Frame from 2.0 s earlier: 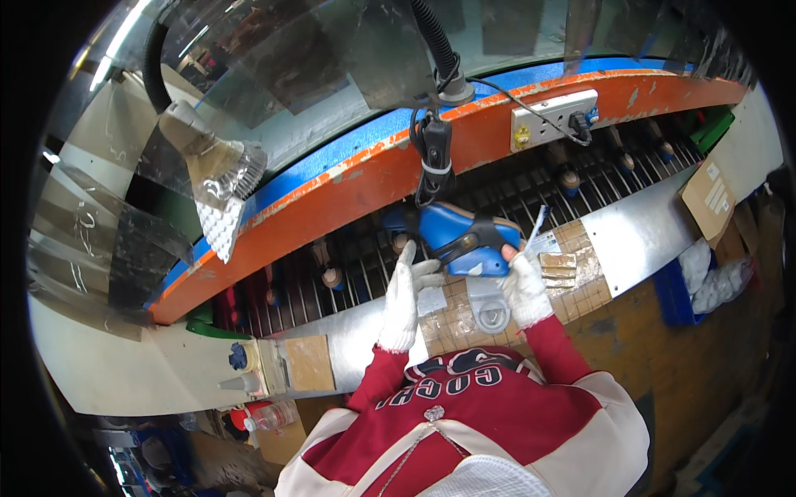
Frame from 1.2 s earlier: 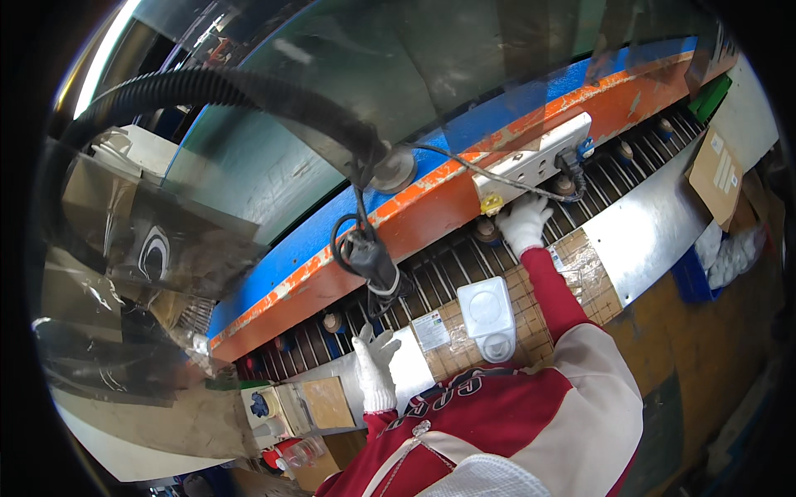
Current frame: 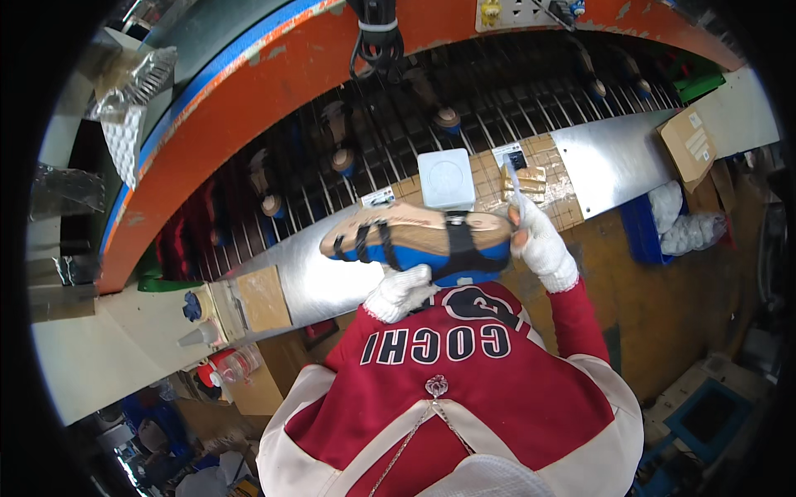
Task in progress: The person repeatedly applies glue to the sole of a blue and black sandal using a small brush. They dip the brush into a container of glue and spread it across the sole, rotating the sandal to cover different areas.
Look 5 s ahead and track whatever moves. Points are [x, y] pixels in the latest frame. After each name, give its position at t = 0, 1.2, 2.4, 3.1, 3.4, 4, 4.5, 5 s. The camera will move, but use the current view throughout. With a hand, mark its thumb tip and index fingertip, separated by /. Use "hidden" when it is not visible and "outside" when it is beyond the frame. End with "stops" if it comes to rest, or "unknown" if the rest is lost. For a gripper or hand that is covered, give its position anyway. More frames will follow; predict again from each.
blue and black sandal: [423, 241] [316, 285] [407, 242] [392, 237] [391, 236] [376, 242] [379, 245] [370, 239]
small white glue brush: [515, 181] [479, 227] [419, 174] [420, 182] [412, 178] [437, 251] [408, 224] [428, 247]
left hand: [421, 264]/[443, 249] [290, 257]/[285, 228] [387, 254]/[372, 259] [369, 241]/[346, 247] [367, 243]/[346, 247] [358, 247]/[336, 264] [365, 245]/[343, 261] [354, 233]/[325, 245]
right hand: [508, 234]/[507, 221] [493, 227]/[493, 232] [452, 192]/[458, 176] [447, 194]/[450, 177] [446, 185]/[449, 172] [458, 266]/[457, 258] [441, 239]/[448, 228] [445, 256]/[449, 244]

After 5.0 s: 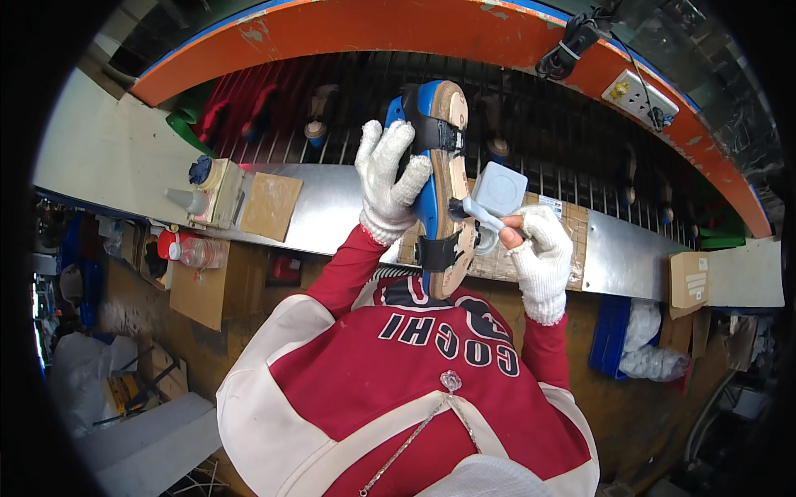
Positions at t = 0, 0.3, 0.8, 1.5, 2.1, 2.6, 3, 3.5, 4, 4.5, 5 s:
blue and black sandal: [440, 189] [441, 185] [448, 187] [446, 184] [455, 184] [466, 192] [471, 226] [438, 222] [361, 202] [420, 213] [460, 217]
small white glue brush: [488, 219] [490, 241] [498, 219] [493, 222] [499, 227] [495, 191] [500, 176] [517, 233] [493, 242] [503, 225] [508, 174]
left hand: [435, 174]/[432, 156] [435, 168]/[433, 147] [442, 171]/[438, 137] [439, 170]/[428, 128] [445, 179]/[432, 126] [474, 253]/[473, 197] [474, 284]/[490, 238] [430, 229]/[440, 194] [359, 194]/[388, 192] [388, 179]/[420, 182] [458, 200]/[463, 185]
right hand: [498, 233]/[504, 225] [499, 255]/[506, 243] [510, 242]/[517, 234] [506, 246]/[512, 240] [504, 243]/[512, 233] [500, 207]/[507, 196] [505, 188]/[511, 179] [527, 247]/[527, 248] [500, 256]/[506, 254] [517, 238]/[520, 234] [525, 197]/[533, 190]

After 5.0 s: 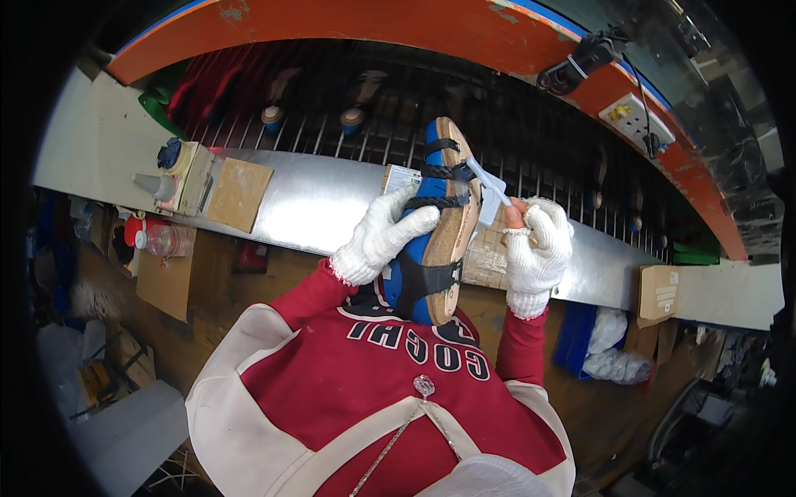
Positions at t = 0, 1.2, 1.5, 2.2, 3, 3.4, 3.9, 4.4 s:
blue and black sandal: [435, 226] [438, 223] [442, 224] [441, 220] [420, 216] [414, 207] [418, 203] [424, 212]
small white glue brush: [490, 185] [508, 185] [514, 184] [498, 205] [474, 212] [463, 227] [465, 237] [474, 267]
left hand: [436, 210]/[441, 191] [439, 197]/[450, 187] [440, 193]/[450, 189] [430, 180]/[448, 183] [419, 183]/[426, 175] [421, 176]/[422, 165] [423, 170]/[422, 159] [437, 174]/[438, 169]
right hand: [505, 211]/[515, 204] [518, 201]/[529, 190] [527, 203]/[538, 194] [505, 225]/[511, 220] [487, 232]/[499, 221] [484, 243]/[491, 232] [483, 251]/[492, 237] [491, 269]/[500, 257]

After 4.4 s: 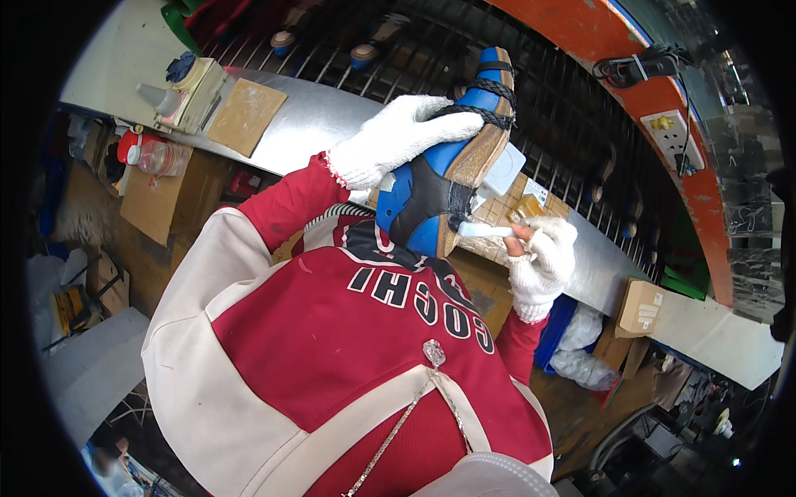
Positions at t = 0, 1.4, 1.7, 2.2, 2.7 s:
blue and black sandal: [450, 162] [436, 145] [437, 144] [438, 146] [440, 166]
small white glue brush: [486, 231] [495, 221] [490, 211] [492, 205] [496, 192]
left hand: [477, 125]/[472, 123] [441, 106]/[438, 102] [451, 112]/[445, 106] [451, 109]/[449, 109] [441, 117]/[461, 136]
right hand: [503, 237]/[516, 227] [509, 243]/[512, 238] [506, 234]/[514, 228] [503, 223]/[513, 213] [499, 210]/[508, 199]

